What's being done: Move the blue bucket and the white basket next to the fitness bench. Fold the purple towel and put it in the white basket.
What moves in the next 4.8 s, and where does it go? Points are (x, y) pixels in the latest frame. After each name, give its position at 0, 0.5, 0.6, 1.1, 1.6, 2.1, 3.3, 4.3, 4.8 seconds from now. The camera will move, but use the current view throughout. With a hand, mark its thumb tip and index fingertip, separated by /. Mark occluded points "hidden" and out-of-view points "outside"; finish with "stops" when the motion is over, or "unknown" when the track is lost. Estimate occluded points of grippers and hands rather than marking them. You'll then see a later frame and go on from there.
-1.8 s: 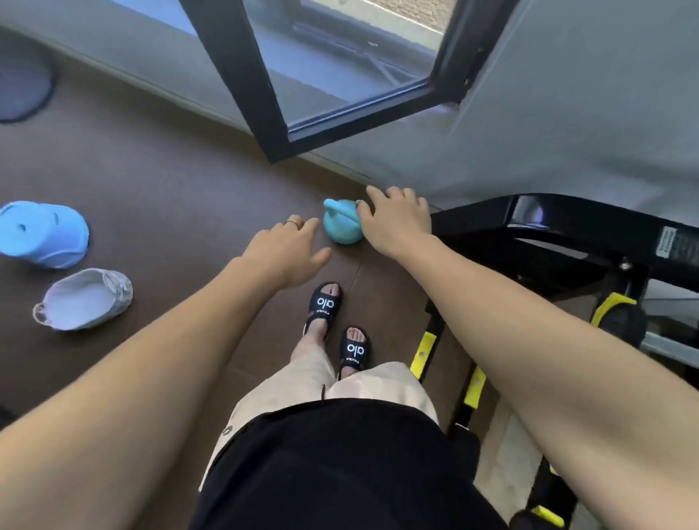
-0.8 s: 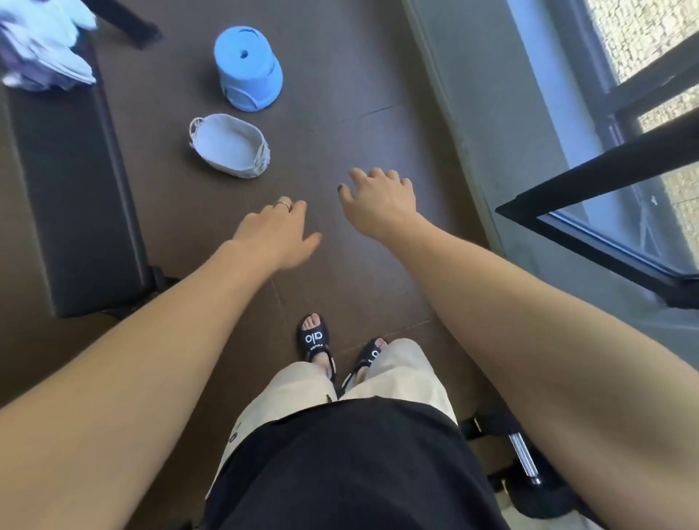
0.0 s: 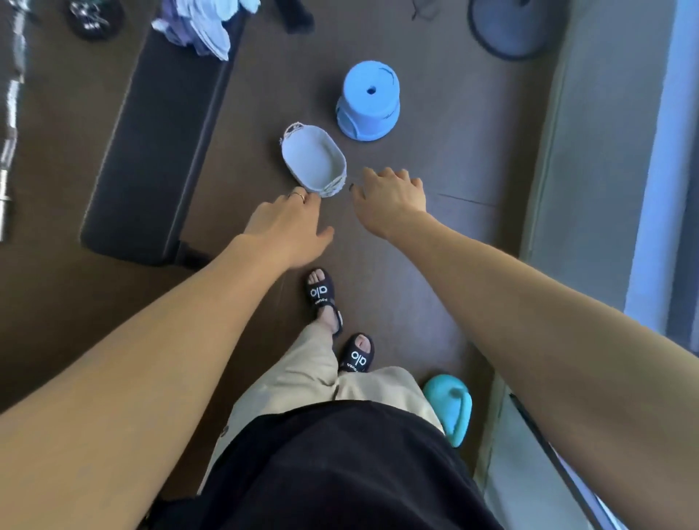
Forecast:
left hand: (331, 224)/(314, 195) (340, 86)/(322, 74) (353, 59)/(339, 47) outside outside outside outside (212, 19)/(191, 29) (210, 22)/(188, 31)
right hand: (360, 181)/(369, 181) (364, 46)/(369, 54) (373, 20)/(377, 28) outside outside outside outside outside outside

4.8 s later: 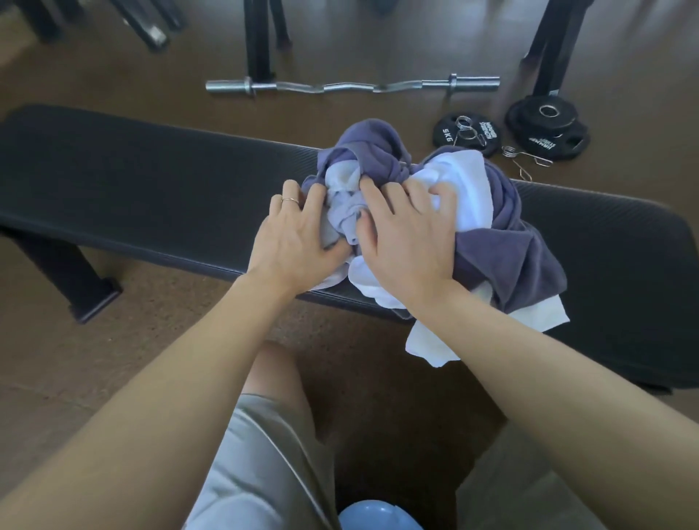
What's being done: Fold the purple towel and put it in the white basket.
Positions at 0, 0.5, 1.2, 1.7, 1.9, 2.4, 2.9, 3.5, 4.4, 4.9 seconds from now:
purple towel: (367, 148) (367, 148) (367, 148) (367, 148) (367, 148) (367, 148) (367, 148) (367, 148) (367, 148) (346, 154)
white basket: hidden hidden hidden hidden hidden hidden (210, 461) (195, 438) (243, 438) hidden
left hand: (353, 241)/(319, 202) (354, 238)/(318, 205) (353, 236)/(324, 206) (348, 237)/(318, 206) (352, 239)/(318, 210) (267, 240)/(255, 254) (274, 384)/(260, 375) (256, 373)/(246, 371) (289, 209)/(278, 175) (333, 174)/(320, 159)
right hand: (374, 204)/(375, 179) (369, 209)/(375, 189) (374, 217)/(383, 213) (375, 211)/(382, 212) (369, 214)/(379, 209) (360, 225)/(370, 214) (267, 364)/(264, 351) (280, 348)/(277, 337) (349, 160)/(347, 102) (361, 158)/(369, 172)

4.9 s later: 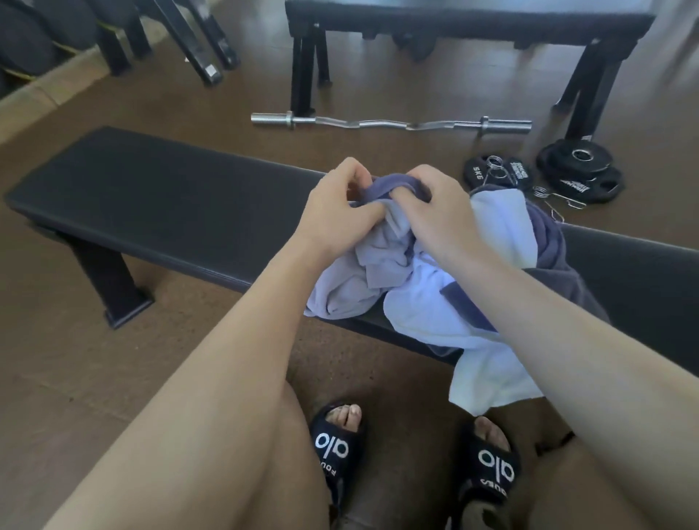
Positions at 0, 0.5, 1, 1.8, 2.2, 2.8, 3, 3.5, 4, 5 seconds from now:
purple towel: (389, 187) (408, 150) (409, 161) (370, 183) (335, 141) (273, 192) (313, 201) (264, 191) (259, 200) (205, 177)
light grey towel: (363, 266) (366, 242) (371, 244) (369, 260) (363, 262) (380, 232) (379, 232) (374, 223) (333, 236) (333, 236)
left hand: (377, 206)/(365, 191) (355, 193)/(358, 192) (373, 197)/(357, 194) (363, 197)/(346, 142) (306, 131)/(311, 124) (261, 158)/(254, 166) (346, 261)/(311, 208) (226, 153)/(248, 151) (232, 152)/(250, 151) (122, 95)/(167, 107)
right hand: (403, 192)/(411, 205) (425, 150)/(441, 170) (431, 145)/(429, 176) (374, 203)/(353, 188) (376, 242)/(394, 198) (406, 237)/(415, 219) (408, 245)/(401, 183) (395, 247)/(381, 225) (317, 238)/(310, 215) (241, 90)/(253, 67)

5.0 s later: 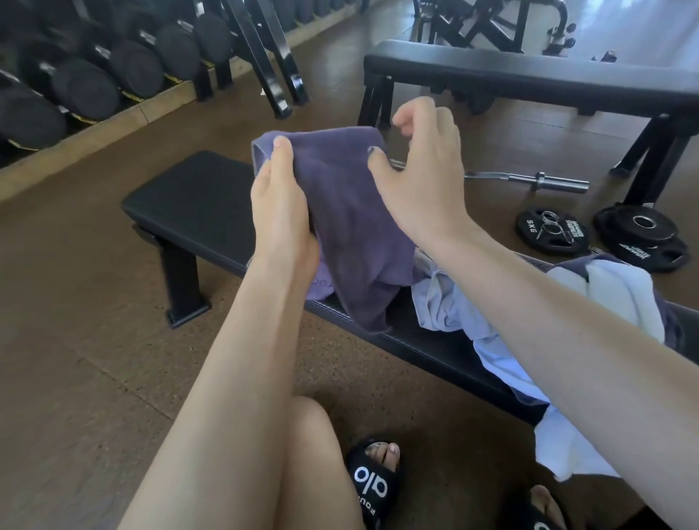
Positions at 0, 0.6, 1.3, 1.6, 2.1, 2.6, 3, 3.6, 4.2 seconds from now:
purple towel: (344, 219) (333, 233) (312, 241) (320, 266) (318, 61) (305, 224) (301, 240) (295, 240) (275, 233)
left hand: (290, 146)/(315, 156) (277, 173)/(276, 178) (251, 190)/(246, 188) (245, 229)/(242, 237) outside (217, 240)/(210, 233) (202, 256)/(196, 253) (420, 298)/(389, 272) (332, 252)/(331, 259)
right hand: (383, 150)/(396, 134) (388, 183)/(378, 188) (394, 140)/(384, 155) (391, 211)/(391, 225) outside (342, 266)/(354, 273) (324, 300)/(335, 305) (415, 231)/(434, 225) (375, 234)/(369, 228)

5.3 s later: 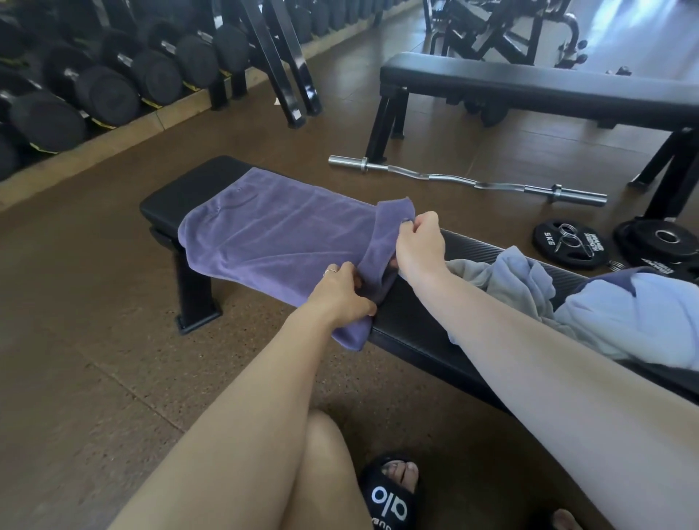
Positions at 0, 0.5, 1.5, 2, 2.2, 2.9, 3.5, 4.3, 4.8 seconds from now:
purple towel: (295, 246) (306, 246) (296, 242) (285, 230) (268, 227) (267, 233) (258, 240) stops
left hand: (375, 305)/(360, 284) (381, 312)/(366, 298) (361, 310)/(349, 287) (270, 203)/(258, 219) (215, 189)/(209, 199) (199, 230)/(190, 241) (161, 238)/(165, 240) (158, 227)/(159, 233) (150, 230)/(153, 238)
right hand: (412, 218)/(411, 221) (401, 240)/(411, 237) (381, 245)/(382, 245) (320, 157)/(319, 163) (264, 148)/(270, 161) (294, 183)/(304, 166) (269, 154)/(264, 159) (268, 162)/(276, 163) (265, 163)/(270, 161)

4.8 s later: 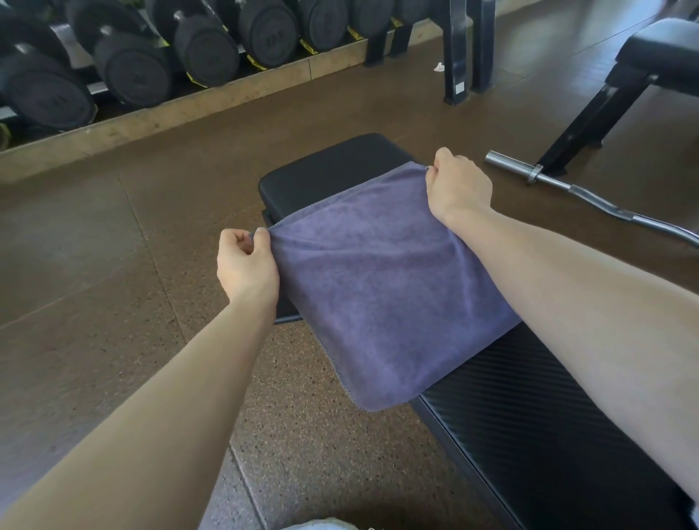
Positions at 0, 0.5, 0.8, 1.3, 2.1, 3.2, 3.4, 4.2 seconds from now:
purple towel: (388, 284) (393, 284) (389, 280) (379, 277) (405, 273) (483, 342) (457, 360) (458, 365)
left hand: (257, 228)/(256, 243) (274, 228)/(277, 231) (269, 210)/(269, 222) (295, 228)/(281, 256) (344, 377)/(343, 386) (452, 338)/(463, 372) (507, 280)/(486, 349) (491, 318)/(493, 347)
right hand: (436, 164)/(441, 161) (399, 179)/(384, 171) (407, 176)/(389, 152) (408, 195)/(390, 151) (578, 277)/(569, 254) (536, 320)/(563, 237) (499, 369)/(505, 275) (504, 371)/(546, 318)

